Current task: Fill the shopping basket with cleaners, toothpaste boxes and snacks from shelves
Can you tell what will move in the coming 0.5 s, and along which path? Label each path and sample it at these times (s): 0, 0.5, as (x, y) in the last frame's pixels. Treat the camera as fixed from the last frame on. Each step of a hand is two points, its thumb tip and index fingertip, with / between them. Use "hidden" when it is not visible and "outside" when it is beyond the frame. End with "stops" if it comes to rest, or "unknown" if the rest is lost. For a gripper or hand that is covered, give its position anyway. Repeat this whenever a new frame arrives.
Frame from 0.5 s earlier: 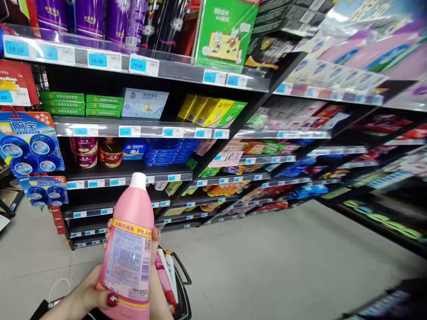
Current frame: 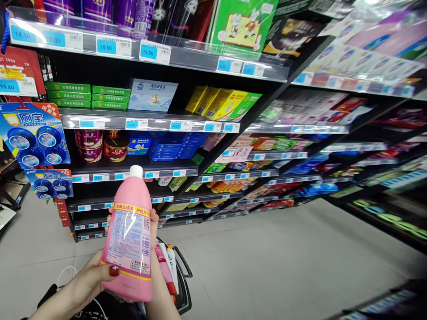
pink bottle with white cap: (129, 238) (122, 232)
left hand: (118, 269)/(131, 246) (116, 289)/(104, 225)

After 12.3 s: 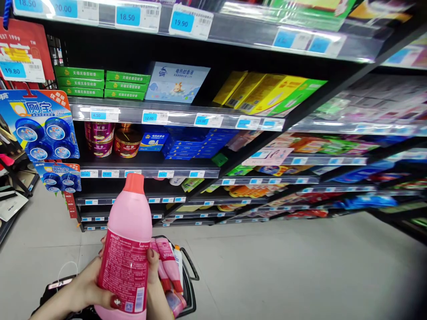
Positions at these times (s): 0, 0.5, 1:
pink bottle with red cap: (127, 255) (129, 255) (115, 247)
left hand: (122, 305)/(137, 251) (118, 298)/(133, 259) (94, 306)/(120, 258)
right hand: (149, 248)/(126, 242) (148, 257)/(123, 234) (140, 237)/(135, 219)

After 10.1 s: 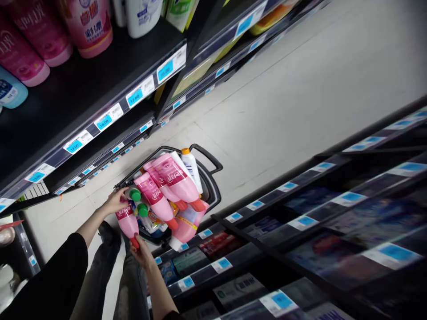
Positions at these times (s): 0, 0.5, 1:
pink bottle with red cap: (127, 220) (157, 260) (159, 200)
left hand: (127, 203)/(128, 192) (115, 201)/(114, 201) (97, 248)/(97, 250)
right hand: (134, 230)/(133, 239) (184, 285)/(178, 287) (179, 218)/(176, 228)

